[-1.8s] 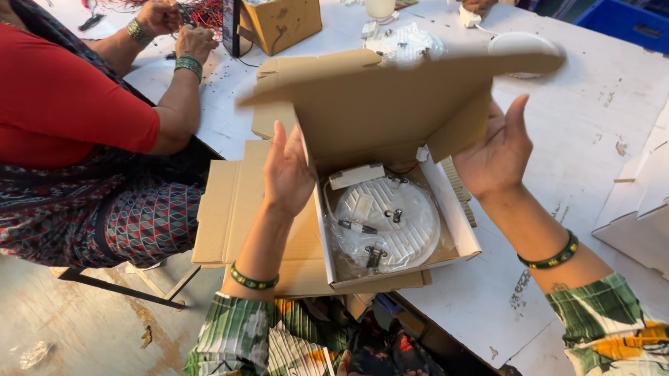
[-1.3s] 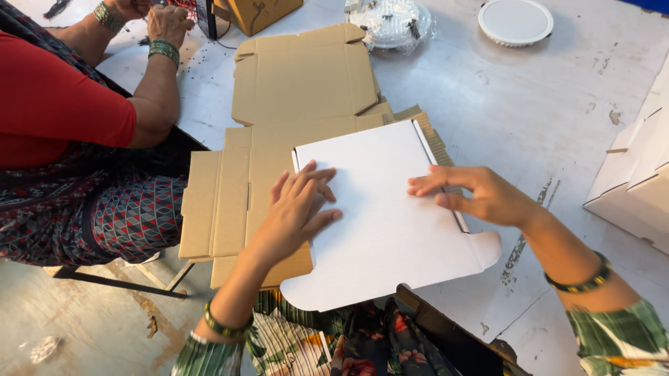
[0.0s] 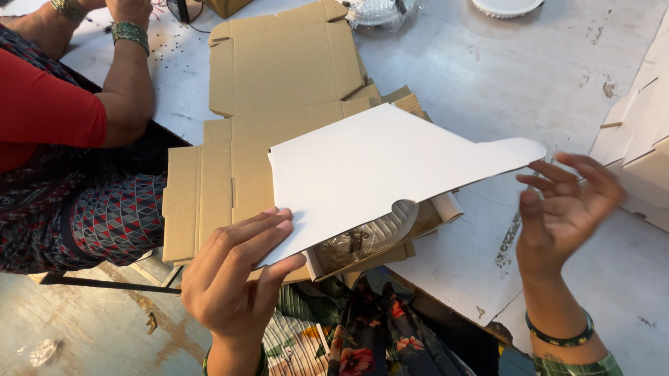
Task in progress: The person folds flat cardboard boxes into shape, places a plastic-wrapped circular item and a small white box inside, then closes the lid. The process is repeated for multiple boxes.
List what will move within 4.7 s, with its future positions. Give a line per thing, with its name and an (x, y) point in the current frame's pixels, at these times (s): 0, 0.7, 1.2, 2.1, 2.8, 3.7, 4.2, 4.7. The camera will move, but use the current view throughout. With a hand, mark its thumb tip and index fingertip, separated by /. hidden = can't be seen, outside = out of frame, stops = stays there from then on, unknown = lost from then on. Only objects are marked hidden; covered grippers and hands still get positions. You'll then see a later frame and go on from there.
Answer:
white cardboard mailer box: (366, 188) (374, 200) (365, 203) (381, 199) (378, 194) (378, 198) (370, 204) (366, 203)
left hand: (309, 247)/(283, 220) (335, 300)/(306, 264) (345, 317)/(326, 283) (346, 319)/(304, 274) (334, 309)/(299, 269) (316, 312)/(312, 294) (322, 312)/(309, 297) (328, 308)/(307, 301)
right hand: (520, 194)/(557, 166) (432, 223)/(440, 196) (512, 272)/(542, 226) (493, 239)/(483, 215) (485, 246)/(483, 220) (494, 251)/(486, 239) (479, 253)/(473, 238) (469, 248)/(467, 234)

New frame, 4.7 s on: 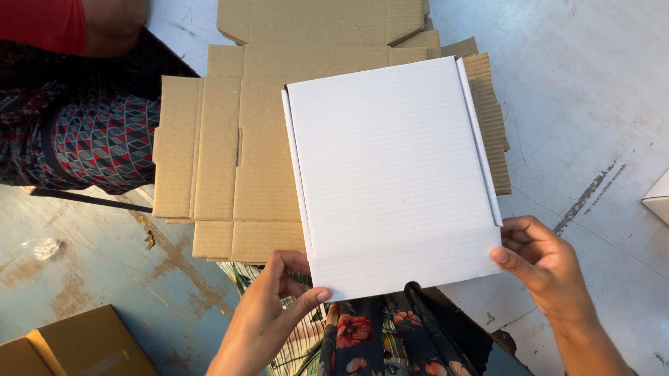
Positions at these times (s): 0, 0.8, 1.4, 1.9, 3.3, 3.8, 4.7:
white cardboard mailer box: (390, 178) (390, 160) (389, 165) (387, 163) (474, 105) (436, 107) (587, 148)
left hand: (331, 289)/(308, 273) (333, 280)/(291, 218) (331, 296)/(317, 221) (329, 277)/(312, 225) (374, 134)/(368, 62) (384, 163)/(423, 30) (251, 158)/(263, 141)
right hand: (494, 249)/(493, 230) (485, 252)/(503, 184) (489, 279)/(479, 199) (476, 273)/(470, 202) (490, 155)/(475, 88) (463, 145)/(465, 51) (659, 200)/outside

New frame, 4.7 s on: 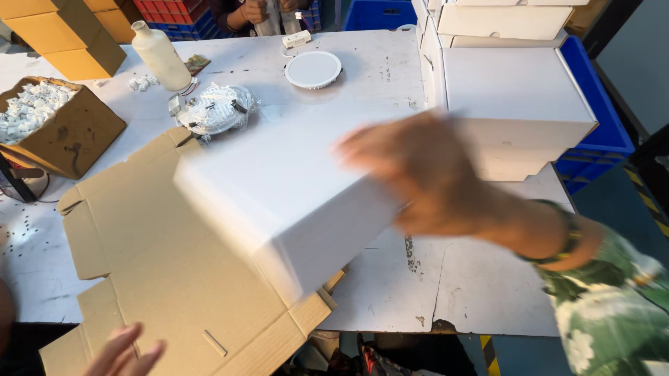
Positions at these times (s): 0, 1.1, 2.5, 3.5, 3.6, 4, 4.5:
foldable brown and white cardboard box: (183, 266) (191, 276) (187, 284) (206, 285) (205, 281) (215, 276) (218, 277)
left hand: (174, 354)/(175, 331) outside outside outside outside outside outside
right hand: (361, 187)/(358, 165) (365, 299)/(359, 277) (365, 310)/(356, 279) (363, 305)/(354, 274) (365, 302)/(357, 271) (372, 261)/(377, 264) (355, 282)/(362, 274)

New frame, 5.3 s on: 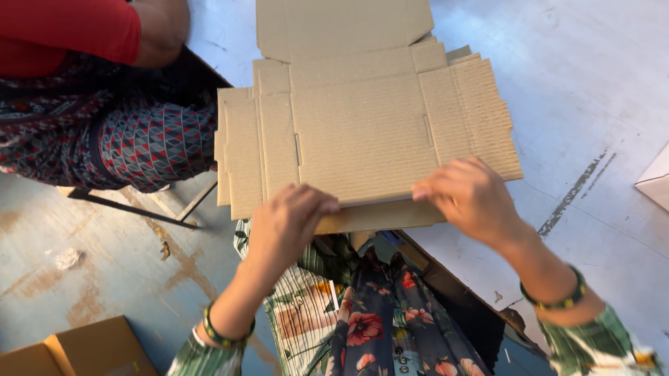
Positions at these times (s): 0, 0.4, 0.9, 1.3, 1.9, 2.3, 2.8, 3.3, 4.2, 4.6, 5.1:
foldable brown and white cardboard box: (358, 115) (357, 103) (356, 99) (352, 100) (355, 101) (351, 94) (348, 92) (349, 93) (351, 92) (353, 110) (353, 108)
left hand: (332, 206)/(330, 202) (337, 183)/(316, 130) (293, 59)/(271, 54) (276, 50)/(249, 48) (311, 64)/(289, 34) (308, 42)/(263, 15) (269, 50)/(260, 16) (283, 72)/(281, 58) (259, 53)/(270, 30) (273, 89)/(266, 53) (269, 91)/(266, 61)
right hand: (417, 199)/(418, 190) (402, 176)/(409, 118) (413, 75)/(441, 35) (421, 42)/(433, 31) (414, 57)/(432, 38) (444, 31)/(429, 28) (460, 29)/outside (421, 41)/(412, 33) (420, 86)/(420, 79) (462, 141)/(472, 87) (451, 214)/(510, 136)

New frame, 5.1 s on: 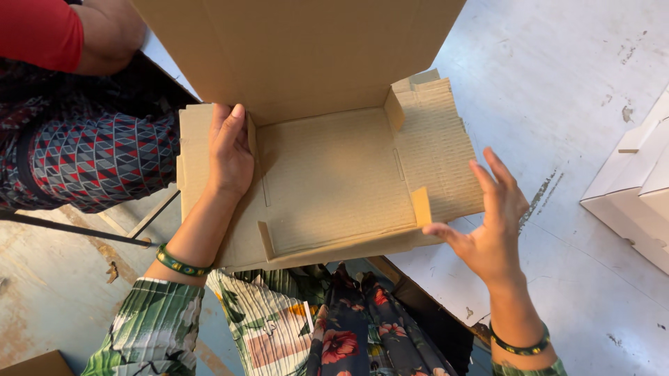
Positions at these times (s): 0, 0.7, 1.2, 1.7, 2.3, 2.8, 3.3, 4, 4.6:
foldable brown and white cardboard box: (326, 131) (326, 128) (323, 129) (313, 131) (313, 132) (328, 138) (346, 151) (356, 134) (362, 135)
left hand: (237, 110)/(233, 77) (234, 107)/(238, 81) (236, 107)/(243, 82) (241, 111)/(245, 87) (252, 132)/(247, 92) (261, 132)/(262, 93) (270, 116)/(262, 95) (227, 140)/(195, 122) (258, 117)/(238, 79)
right hand: (423, 236)/(475, 162) (426, 234)/(473, 140) (421, 226)/(419, 154) (414, 249)/(377, 182) (423, 186)/(379, 171) (426, 203)/(404, 194) (434, 231)/(419, 213) (411, 227)/(415, 209) (406, 222)/(412, 209)

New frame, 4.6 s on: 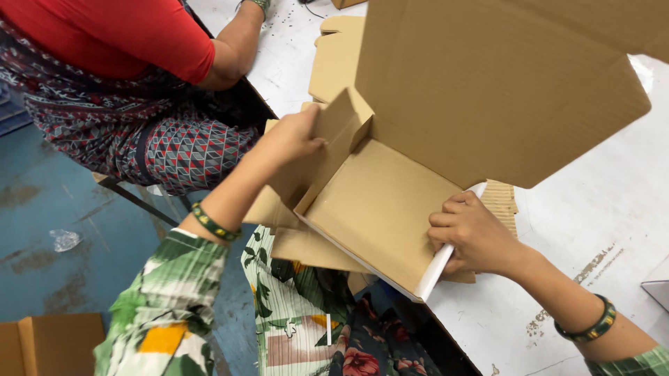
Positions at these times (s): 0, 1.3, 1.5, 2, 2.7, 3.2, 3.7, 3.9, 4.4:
foldable brown and white cardboard box: (413, 172) (414, 170) (415, 168) (415, 167) (359, 158) (361, 157) (344, 152) (343, 152) (371, 147)
plastic-wrapped round light: hidden hidden hidden hidden (608, 75) (608, 75) (606, 73) (607, 83) (594, 140)
left hand: (326, 141)/(317, 109) (341, 156)/(342, 143) (336, 160)/(341, 141) (336, 158)/(346, 137) (320, 151)/(321, 131) (316, 153)/(315, 137) (295, 178)/(293, 151) (296, 178)/(295, 153) (322, 155)/(321, 139)
right hand: (441, 262)/(450, 250) (425, 261)/(439, 244) (425, 261)/(439, 244) (422, 270)/(440, 247) (544, 164)/(530, 194) (564, 122)/(596, 102) (566, 88)/(593, 61) (575, 89)/(593, 69) (560, 154)/(582, 136)

